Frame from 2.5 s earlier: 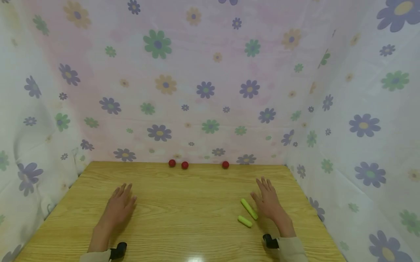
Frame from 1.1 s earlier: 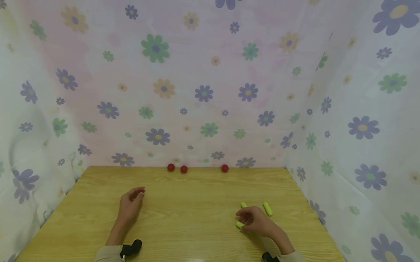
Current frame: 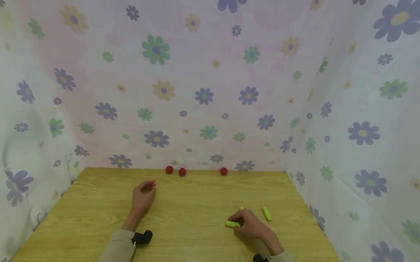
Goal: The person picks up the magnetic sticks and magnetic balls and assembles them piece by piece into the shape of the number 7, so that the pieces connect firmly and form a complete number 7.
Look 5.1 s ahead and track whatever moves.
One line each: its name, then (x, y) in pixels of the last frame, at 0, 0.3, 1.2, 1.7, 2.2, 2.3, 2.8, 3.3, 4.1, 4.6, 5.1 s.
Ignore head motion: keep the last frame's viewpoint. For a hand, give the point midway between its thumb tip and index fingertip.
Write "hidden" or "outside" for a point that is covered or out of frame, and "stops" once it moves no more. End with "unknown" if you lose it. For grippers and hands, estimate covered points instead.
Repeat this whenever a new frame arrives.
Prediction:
short yellow-green magnetic stick: (232, 224) (231, 223) (220, 219) (217, 219) (216, 218) (216, 219) (215, 217) (217, 214) (215, 208) (214, 207) (212, 204)
red magnetic ball: (169, 170) (169, 170) (169, 170) (169, 170) (170, 174) (170, 174) (171, 178) (170, 180) (173, 185) (177, 187) (179, 189)
left hand: (158, 186) (162, 183) (168, 165) (172, 172) (172, 175) (173, 175) (175, 178) (174, 180) (177, 186) (181, 189) (184, 190)
right hand: (234, 226) (232, 225) (221, 220) (219, 219) (218, 218) (218, 218) (220, 217) (222, 213) (221, 208) (220, 206) (219, 204)

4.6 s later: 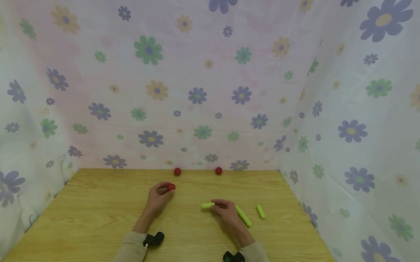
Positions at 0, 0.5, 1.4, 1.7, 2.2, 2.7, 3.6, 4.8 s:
short yellow-green magnetic stick: (208, 206) (206, 203) (205, 192) (204, 192) (201, 192) (199, 190) stops
red magnetic ball: (171, 187) (174, 189) (180, 189) (183, 189) (185, 189) stops
left hand: (176, 188) (178, 189) (185, 190) (187, 190) (190, 190) stops
right hand: (215, 205) (213, 203) (213, 193) (211, 193) (209, 192) stops

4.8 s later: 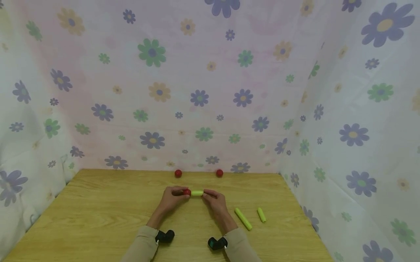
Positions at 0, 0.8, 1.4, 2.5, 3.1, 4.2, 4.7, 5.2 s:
right hand: (207, 193) (209, 194) (209, 194) (213, 195) (216, 192) (228, 174) (227, 174) (224, 173)

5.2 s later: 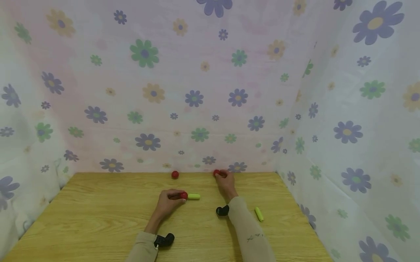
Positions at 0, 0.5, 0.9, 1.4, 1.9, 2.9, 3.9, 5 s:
red magnetic ball: (217, 173) (216, 172) (217, 173) (218, 174) (218, 174) (217, 176) (215, 182) (208, 189)
right hand: (221, 174) (220, 173) (221, 174) (222, 175) (221, 175) (221, 177) (219, 182) (212, 191)

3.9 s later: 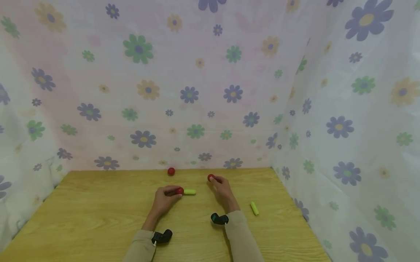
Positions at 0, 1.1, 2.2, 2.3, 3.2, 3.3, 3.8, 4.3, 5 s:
red magnetic ball: (211, 178) (205, 185) (200, 190) stops
right hand: (215, 178) (208, 186) (204, 190) (204, 190) (203, 190) (203, 190) (203, 191) (205, 190) (207, 194)

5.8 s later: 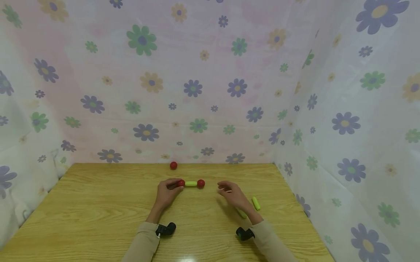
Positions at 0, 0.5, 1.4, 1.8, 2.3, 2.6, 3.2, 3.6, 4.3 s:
long yellow-green magnetic stick: (240, 211) (240, 211) (235, 208) (233, 206) (232, 205) (232, 206) (230, 205) (225, 206) (214, 210)
right hand: (222, 188) (233, 192) (238, 205) (235, 207) (235, 207) (235, 207) (234, 207) (231, 209) (217, 212)

